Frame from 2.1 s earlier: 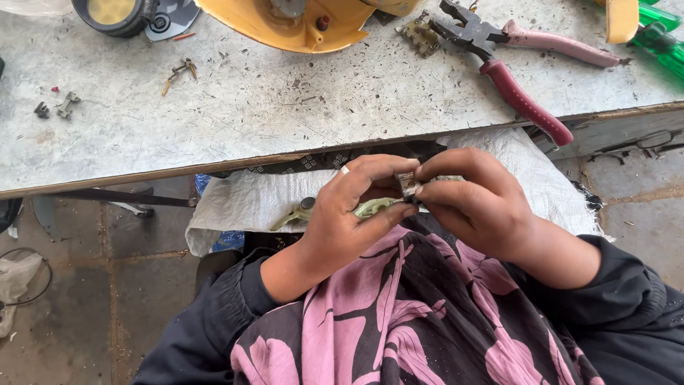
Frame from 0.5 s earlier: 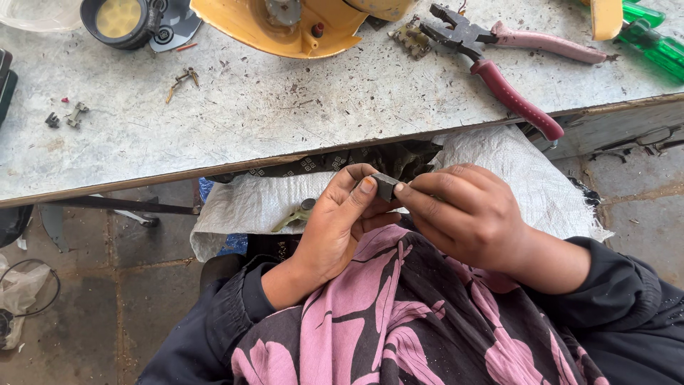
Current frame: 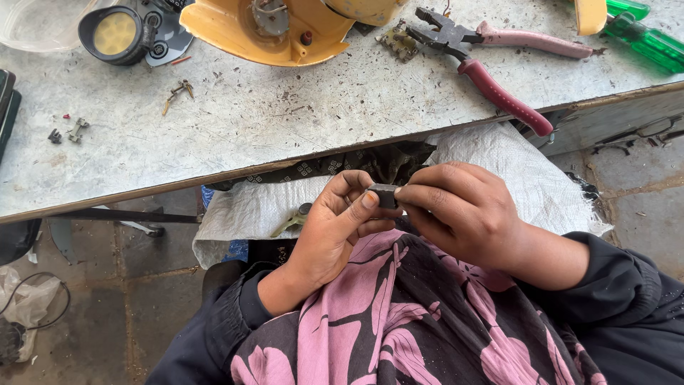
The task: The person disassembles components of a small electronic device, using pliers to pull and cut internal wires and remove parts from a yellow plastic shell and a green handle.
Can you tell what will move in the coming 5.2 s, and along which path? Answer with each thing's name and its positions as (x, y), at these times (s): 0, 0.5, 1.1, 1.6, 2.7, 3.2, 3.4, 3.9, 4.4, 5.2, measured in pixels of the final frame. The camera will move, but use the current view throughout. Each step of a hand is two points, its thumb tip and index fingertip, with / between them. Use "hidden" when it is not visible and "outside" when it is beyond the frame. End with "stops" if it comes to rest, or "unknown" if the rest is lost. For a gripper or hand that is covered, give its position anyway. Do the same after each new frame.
pliers with red and pink handles: (495, 59) (495, 59) (506, 74) (462, 166) (504, 82) (522, 98) (537, 123) (480, 225) (440, 244) (445, 208)
small black rectangular switch: (384, 196) (379, 210) (362, 200) (318, 181) (317, 178) (312, 178) (309, 176) (324, 169) (331, 177) (344, 169)
thin red wire with yellow end: hidden hidden (470, 3) (469, 13) outside (473, 3) (487, 11) (439, 88) stops
left hand: (367, 196)/(373, 185) (360, 201)/(382, 189) (344, 194)/(365, 177) (295, 177)/(317, 156) (301, 176)/(317, 155) (294, 177)/(310, 155) (290, 175)/(307, 151) (307, 167)/(324, 145) (315, 175)/(329, 151) (340, 180)/(338, 150)
right hand: (407, 207)/(403, 193) (497, 131)/(494, 120) (538, 68)/(543, 49) (482, 157)/(466, 128) (488, 137)/(531, 56) (541, 153)/(543, 101) (561, 181)/(556, 147) (535, 270)/(498, 229) (513, 298)/(451, 248) (475, 266)/(443, 224)

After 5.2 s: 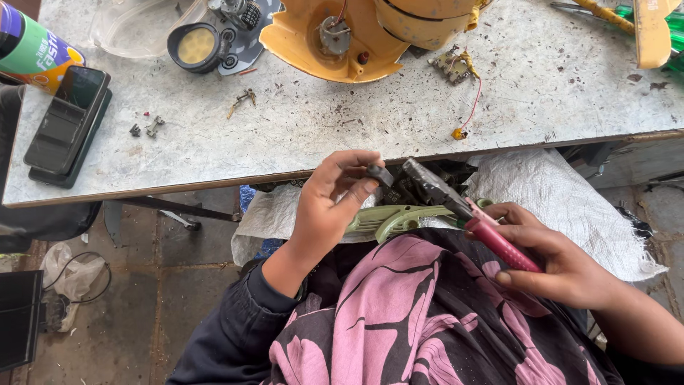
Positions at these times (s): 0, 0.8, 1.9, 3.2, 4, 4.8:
pliers with red and pink handles: (476, 221) (452, 227) (454, 234) (495, 214) (546, 61) (533, 72)
small black rectangular switch: (379, 175) (379, 175) (378, 185) (318, 130) (285, 129) (299, 138)
small red plastic piece: hidden hidden hidden (346, 128) (339, 116) (339, 116)
left hand: (375, 185)/(375, 157) (366, 180)/(376, 159) (381, 193)/(384, 174) (327, 137)/(317, 122) (261, 128)/(278, 119) (315, 139)/(312, 122)
right hand: (504, 280)/(473, 237) (488, 259)/(458, 231) (469, 280)/(452, 214) (500, 262)/(500, 198) (565, 49)/(569, 37) (389, 150)/(376, 139)

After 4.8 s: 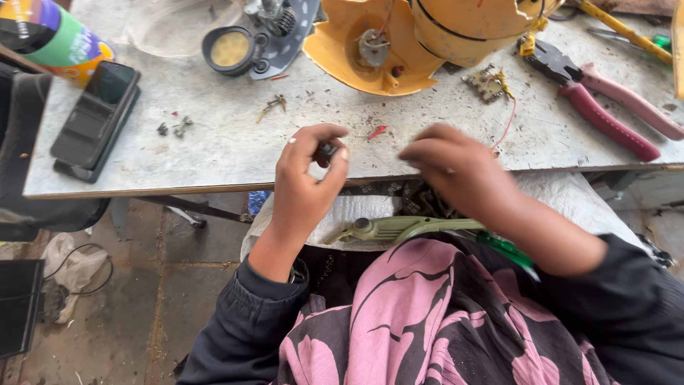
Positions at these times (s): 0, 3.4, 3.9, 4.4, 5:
pale green plastic handle: (417, 228) (417, 228) (417, 228) (417, 228) (376, 231)
left hand: (342, 152)/(341, 135) (307, 127)/(315, 119) outside (351, 255)/(350, 230) (334, 253)/(324, 219)

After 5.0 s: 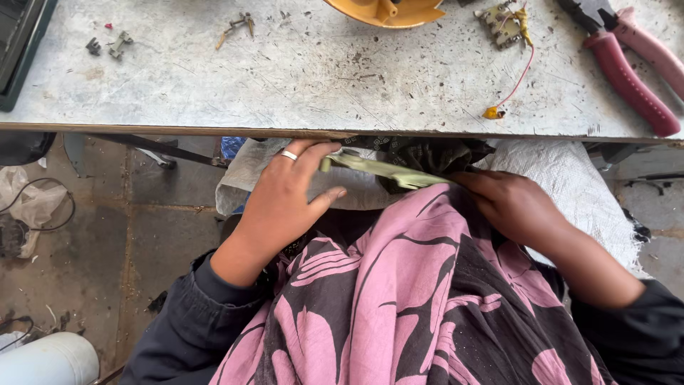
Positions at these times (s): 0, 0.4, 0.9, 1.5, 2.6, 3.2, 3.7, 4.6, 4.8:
pliers with red and pink handles: (622, 48) (622, 48) (622, 48) (622, 48) (633, 37) (610, 74) (487, 103) (480, 80) (477, 77)
pale green plastic handle: (390, 172) (353, 196) outside outside outside stops
broken yellow shell piece with rotary switch: (385, 9) (385, 9) (385, 9) (385, 9) outside outside (377, 0) (392, 13) (391, 5)
left hand: (343, 193)/(334, 153) (303, 208)/(301, 170) outside outside (391, 35)/outside outside (296, 10)/outside (357, 7)/outside (376, 19)/outside
right hand: (471, 199)/(456, 177) (506, 211)/(494, 173) (484, 210)/(468, 184) (479, 196)/(472, 181) (675, 62)/outside (658, 99)/(665, 65) (473, 172)/(492, 85) (479, 130)/(485, 61) (540, 99)/(478, 68)

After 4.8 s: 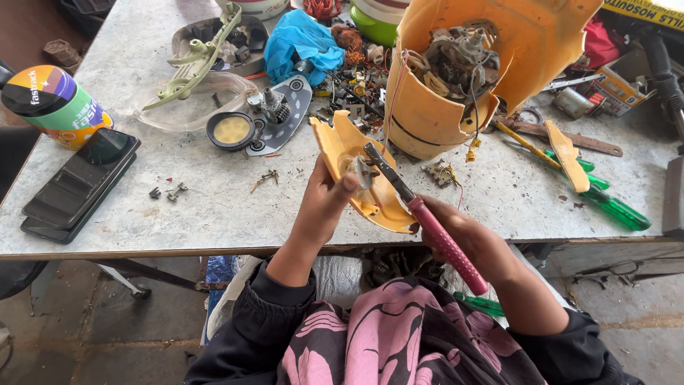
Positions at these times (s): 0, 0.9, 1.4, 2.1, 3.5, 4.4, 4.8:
pliers with red and pink handles: (419, 210) (423, 207) (416, 213) (413, 202) (405, 220) stops
broken yellow shell piece with rotary switch: (361, 174) (354, 169) (353, 169) (363, 167) (345, 171) (334, 170) (335, 169)
left hand: (353, 181)/(354, 147) (360, 199)/(362, 157) (366, 192)/(347, 145) (408, 218)/(348, 138) (391, 221)/(335, 145) (322, 173)/(335, 150) (325, 172)/(339, 151)
right hand: (459, 222)/(419, 204) (441, 221)/(411, 226) (426, 241)/(405, 214) (418, 230)/(408, 176) (403, 249)/(404, 190) (420, 247)/(394, 205) (419, 243)/(395, 203)

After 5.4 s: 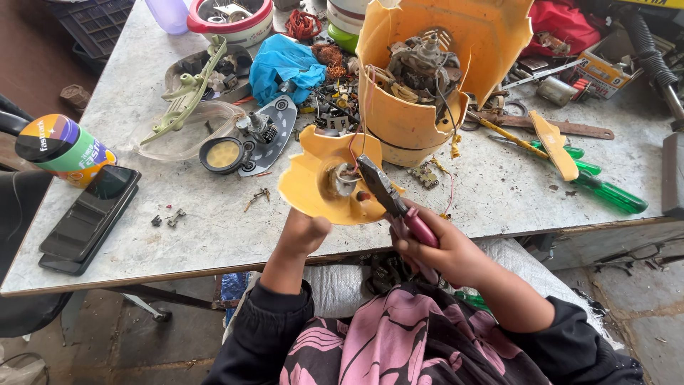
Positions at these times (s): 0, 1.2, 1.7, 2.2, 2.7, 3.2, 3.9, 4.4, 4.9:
pliers with red and pink handles: (404, 217) (397, 221) (394, 225) (388, 230) (392, 231) (397, 226) (409, 238) (413, 217) (384, 230)
broken yellow shell piece with rotary switch: (336, 179) (328, 182) (331, 183) (330, 186) (330, 184) (329, 183) (317, 183) (308, 175) (318, 180)
left hand: (325, 227)/(342, 170) (307, 211)/(339, 162) (325, 217)/(317, 149) (334, 229)/(312, 159) (332, 219)/(312, 156) (346, 213)/(314, 158) (269, 188)/(332, 154) (298, 193)/(307, 150) (310, 197)/(313, 156)
right hand: (399, 245)/(394, 206) (395, 254)/(392, 203) (395, 259)/(389, 204) (392, 261)/(380, 204) (385, 260)/(377, 195) (392, 252)/(381, 191) (426, 241)/(390, 216) (420, 248)/(415, 203) (397, 284)/(386, 224)

